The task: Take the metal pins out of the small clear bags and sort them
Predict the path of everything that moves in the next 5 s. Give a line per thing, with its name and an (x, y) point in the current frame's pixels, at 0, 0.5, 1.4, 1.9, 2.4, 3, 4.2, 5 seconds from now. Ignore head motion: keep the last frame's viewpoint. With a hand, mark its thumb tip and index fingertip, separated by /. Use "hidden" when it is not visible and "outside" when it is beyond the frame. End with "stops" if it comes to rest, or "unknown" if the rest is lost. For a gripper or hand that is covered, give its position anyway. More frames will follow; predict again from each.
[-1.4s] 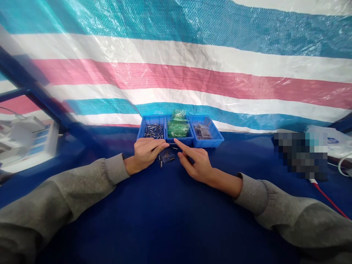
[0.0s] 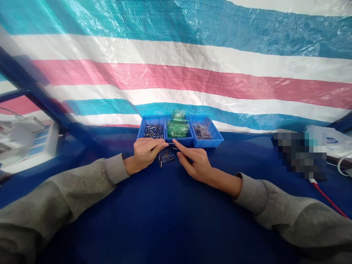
right hand: (179, 154)/(171, 141) (181, 153)/(172, 140) (181, 153)/(173, 141) (181, 153)/(173, 140) (180, 154)/(172, 140) (179, 155)/(170, 143) (180, 152)/(172, 143) (181, 151)/(174, 147)

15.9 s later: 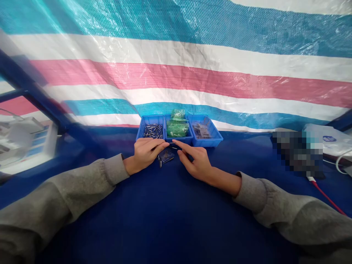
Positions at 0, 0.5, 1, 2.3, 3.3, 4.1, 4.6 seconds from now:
metal pin: (168, 146) (168, 146) (168, 146) (163, 130) hidden hidden hidden
metal pin: hidden hidden hidden (170, 155) (174, 148) stops
small clear bag: hidden hidden hidden (169, 156) (176, 149) stops
left hand: (169, 144)/(165, 146) (168, 144)/(165, 146) (169, 144)/(166, 146) (164, 131)/(163, 127) (171, 149)/(170, 149) stops
right hand: (179, 152)/(171, 141) (179, 152)/(171, 143) (181, 150)/(176, 148) (174, 156)/(170, 157) (179, 147)/(178, 152) (176, 151)/(174, 152) (177, 149)/(177, 158)

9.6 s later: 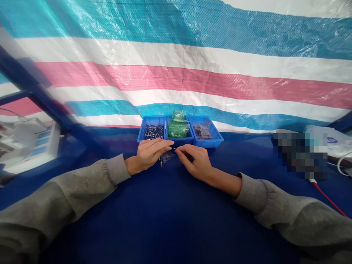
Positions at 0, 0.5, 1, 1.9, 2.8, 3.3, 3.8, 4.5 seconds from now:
metal pin: (173, 149) (174, 150) (176, 149) (177, 151) (177, 150) (177, 150) (176, 148) (164, 138)
left hand: (169, 148)/(173, 144) (172, 153)/(173, 147) (174, 153)/(171, 152) (175, 154)/(172, 157) (175, 153)/(167, 158) (175, 152)/(167, 158) (176, 152)/(172, 153) (164, 141)/(155, 143)
right hand: (178, 152)/(175, 155) (176, 153)/(174, 150) (179, 149)/(178, 154) (176, 148)/(181, 156) (176, 145)/(186, 156) (176, 145)/(183, 156) (179, 143)/(183, 154) (175, 151)/(178, 160)

